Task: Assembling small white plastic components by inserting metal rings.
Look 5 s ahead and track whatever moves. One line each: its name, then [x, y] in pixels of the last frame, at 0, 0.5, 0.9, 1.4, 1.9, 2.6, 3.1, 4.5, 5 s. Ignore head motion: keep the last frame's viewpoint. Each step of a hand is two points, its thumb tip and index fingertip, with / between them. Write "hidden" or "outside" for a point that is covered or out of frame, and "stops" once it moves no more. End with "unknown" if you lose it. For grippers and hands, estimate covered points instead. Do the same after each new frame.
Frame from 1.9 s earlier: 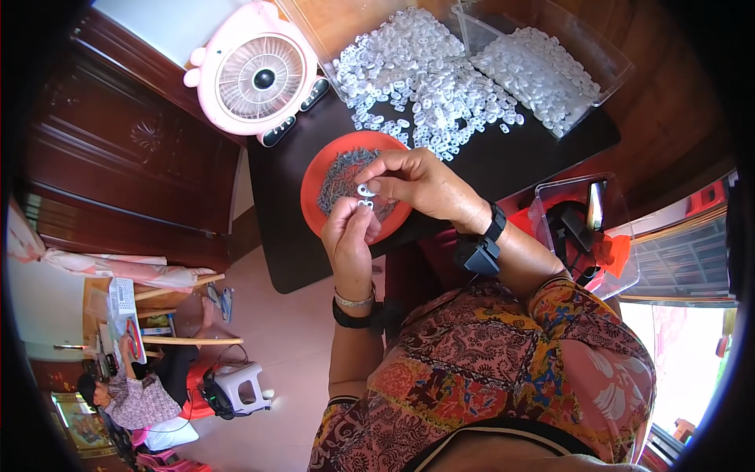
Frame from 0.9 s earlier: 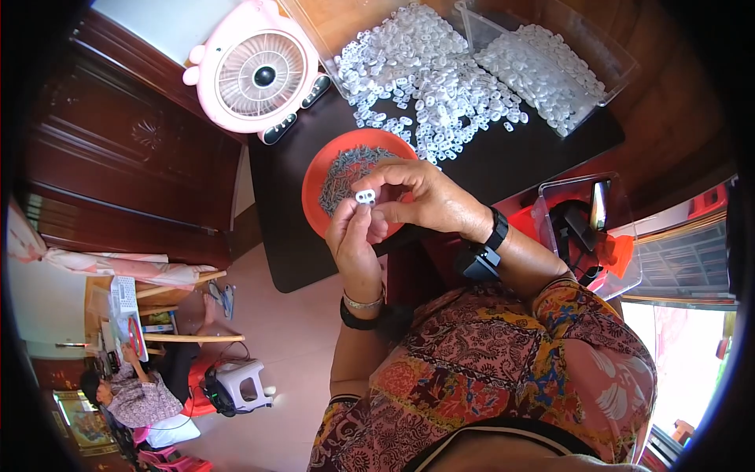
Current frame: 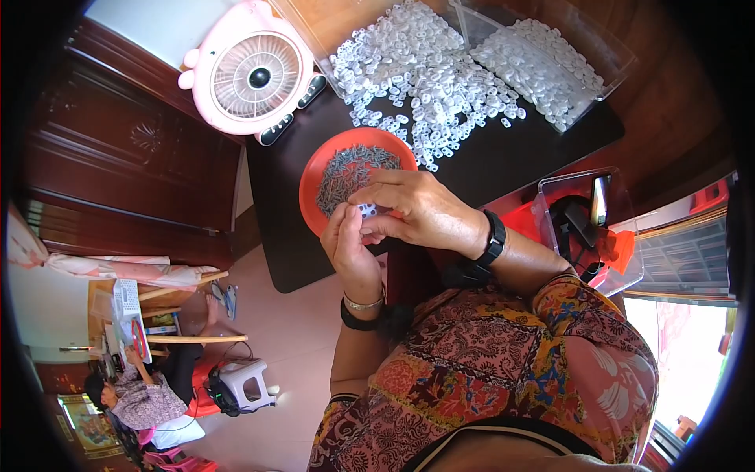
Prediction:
white plastic clip half: [367, 209] [370, 223] [435, 116] [508, 1] hidden hidden hidden hidden hidden
white plastic clip half: hidden hidden hidden hidden hidden hidden hidden [370, 143] [370, 224]
left hand: [348, 209]/[369, 205] [351, 221]/[365, 232] [352, 222]/[366, 240] [344, 222]/[367, 225] [343, 223]/[365, 227] [340, 228]/[359, 232] [335, 228]/[358, 233] [349, 226]/[371, 228] [365, 227]/[380, 232]
right hand: [369, 230]/[357, 202] [370, 239]/[363, 219] [373, 238]/[368, 223] [500, 11]/outside [425, 81]/[422, 73] [392, 113]/[389, 109] [395, 112]/[392, 113] [369, 144]/[362, 142] [372, 227]/[366, 221]

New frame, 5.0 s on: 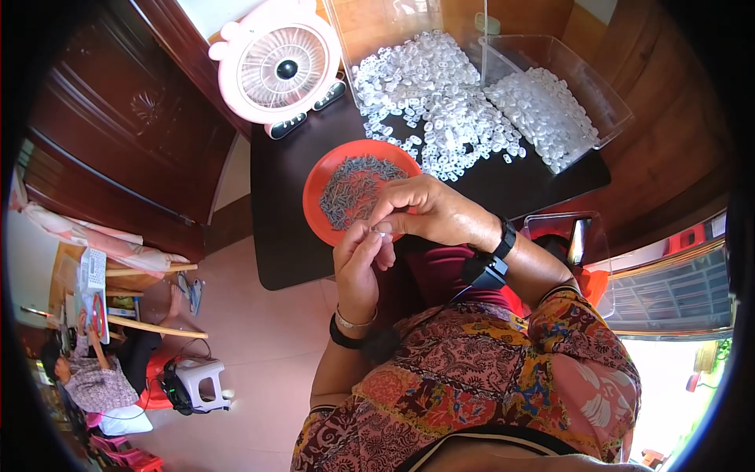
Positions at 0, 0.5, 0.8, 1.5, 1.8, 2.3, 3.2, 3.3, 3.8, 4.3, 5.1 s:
white plastic clip half: [379, 230] [336, 232] [341, 236] [360, 231] [394, 237] [399, 238] [395, 242] [394, 240] [366, 236] [360, 240] [376, 231]
small metal pin: hidden hidden hidden [370, 188] [397, 229] [403, 231] [381, 230] [379, 230] [367, 230] [362, 232] [377, 224]
left hand: [373, 232]/[386, 240] [333, 236]/[342, 243] [336, 240]/[345, 248] [360, 233]/[365, 244] [391, 238]/[397, 250] [396, 241]/[402, 250] [395, 242]/[393, 259] [393, 241]/[392, 257] [366, 240]/[369, 253] [360, 242]/[363, 256] [371, 233]/[387, 236]
right hand: [382, 232]/[377, 226] [365, 218]/[363, 205] [369, 203]/[368, 197] [371, 195]/[379, 205] [403, 221]/[404, 233] [405, 223]/[408, 235] [397, 231]/[404, 232] [396, 231]/[403, 232] [427, 146]/[424, 138] [415, 137]/[415, 134] [388, 216]/[384, 214]

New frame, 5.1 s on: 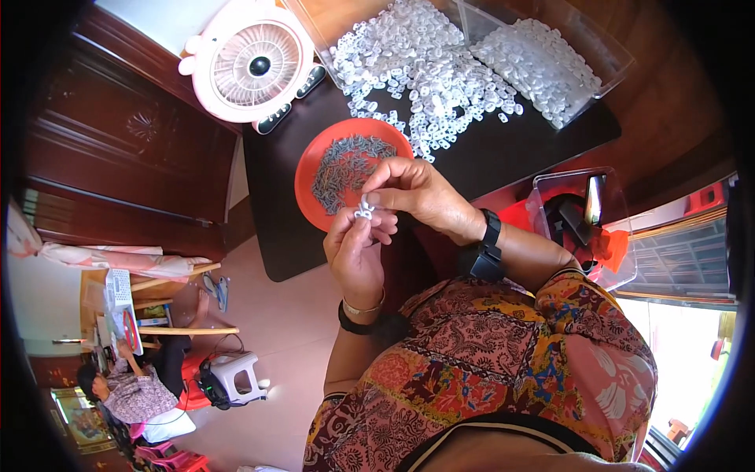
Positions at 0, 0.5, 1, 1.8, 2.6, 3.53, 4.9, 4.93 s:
white plastic clip half: [362, 215] [356, 216] [354, 219] [358, 219] [373, 218] stops
white plastic clip half: [367, 203] [368, 209] [370, 214] [370, 219] [378, 197] [375, 211] [377, 219] [378, 219]
left hand: [357, 218]/[375, 218] [347, 221]/[366, 224] [349, 223]/[364, 228] [351, 224]/[365, 228] [369, 220]/[372, 236] [374, 220]/[380, 234] [358, 217]/[379, 222] [359, 217]/[379, 222]
right hand: [373, 197]/[368, 196] [376, 207]/[375, 203] [376, 210]/[374, 208] [382, 225]/[371, 215] [382, 191]/[371, 190] [383, 213]/[373, 207] [380, 234]/[372, 213] [379, 234]/[372, 213]

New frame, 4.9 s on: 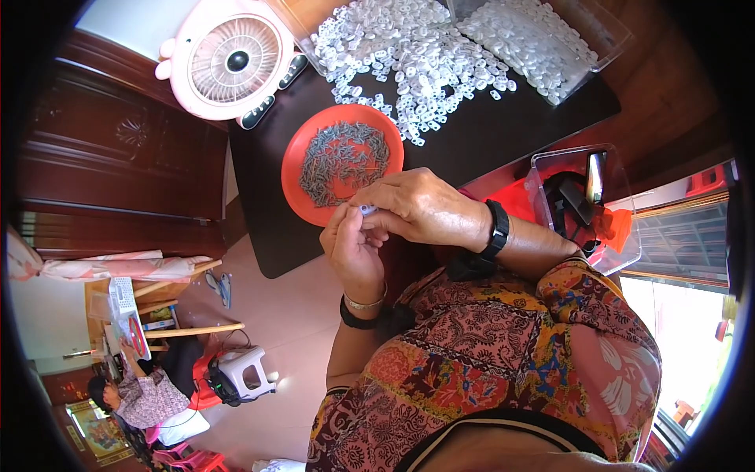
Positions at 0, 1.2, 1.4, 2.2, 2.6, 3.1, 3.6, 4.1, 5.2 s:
white plastic clip half: hidden hidden hidden [363, 202] [360, 217] [339, 224] [340, 223] [341, 218] [344, 218]
small metal pin: hidden hidden hidden hidden hidden hidden hidden [343, 168] [347, 205]
left hand: [348, 208]/[370, 212] [334, 223]/[358, 223] [334, 226]/[355, 225] [368, 214]/[378, 207] [362, 219]/[377, 219] [337, 227]/[349, 238] [341, 225]/[350, 239] [341, 223]/[352, 234] [345, 222]/[353, 234]
right hand: [371, 225]/[362, 204] [396, 57]/[392, 51] [386, 73]/[386, 70] [363, 196]/[356, 191] [356, 215]/[359, 209] [356, 163]/[349, 153] [348, 153]/[359, 146] [352, 166]/[350, 160] [350, 193]/[354, 197]

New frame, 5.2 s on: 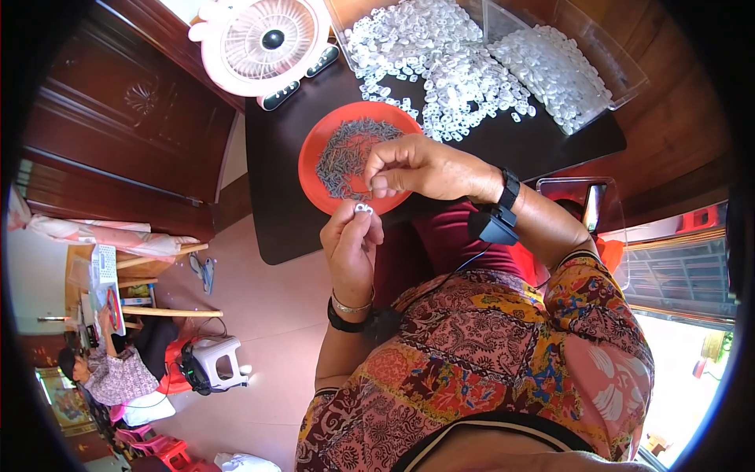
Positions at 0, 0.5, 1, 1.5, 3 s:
left hand: [364, 213]/[370, 226] [369, 206]/[386, 217] [372, 208]/[386, 222] [378, 210]/[382, 227] [369, 218]/[372, 235]
right hand: [374, 185]/[376, 190] [384, 194]/[391, 193] [386, 192]/[392, 190] [385, 201]/[393, 195] [431, 96]/[428, 95]

